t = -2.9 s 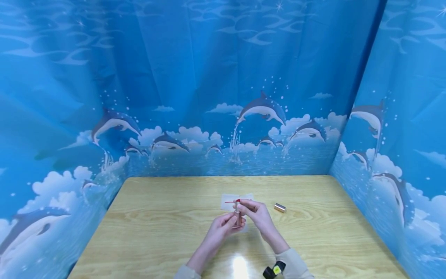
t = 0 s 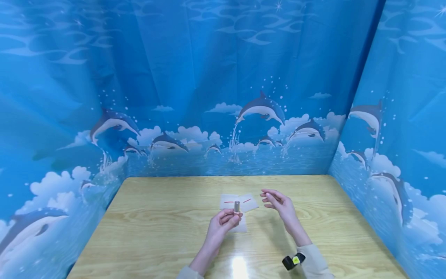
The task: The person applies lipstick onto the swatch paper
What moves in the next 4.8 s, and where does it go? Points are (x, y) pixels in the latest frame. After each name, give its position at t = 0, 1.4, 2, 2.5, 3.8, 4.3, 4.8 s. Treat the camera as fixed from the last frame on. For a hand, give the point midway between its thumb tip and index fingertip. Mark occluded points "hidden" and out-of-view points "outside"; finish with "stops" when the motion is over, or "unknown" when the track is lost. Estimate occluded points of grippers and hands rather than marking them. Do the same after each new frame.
rose-gold lipstick cap: hidden (279, 206) (278, 206) (273, 200) (251, 201) (247, 202) (247, 205)
right hand: (264, 192) (275, 205) (274, 205) (270, 199) (248, 201) (244, 203) (244, 205)

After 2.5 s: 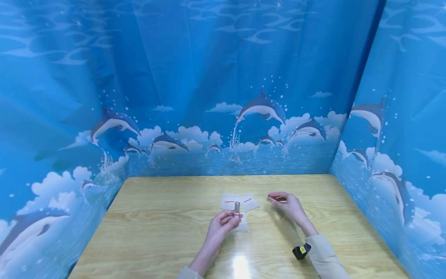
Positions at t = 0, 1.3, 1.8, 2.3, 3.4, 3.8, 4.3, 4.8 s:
rose-gold lipstick tube: (237, 213) (239, 214) (239, 215) (240, 218) (238, 221) (237, 219) (232, 219) (219, 219)
rose-gold lipstick cap: (274, 200) (251, 200) (248, 202) (248, 204) (242, 210) (240, 209) (234, 207) (221, 206)
left hand: (238, 215) (240, 215) (240, 216) (241, 219) (240, 216) (238, 216) (232, 215) (218, 213)
right hand: (271, 199) (249, 201) (244, 203) (244, 205) (239, 207) (239, 205) (233, 203) (220, 202)

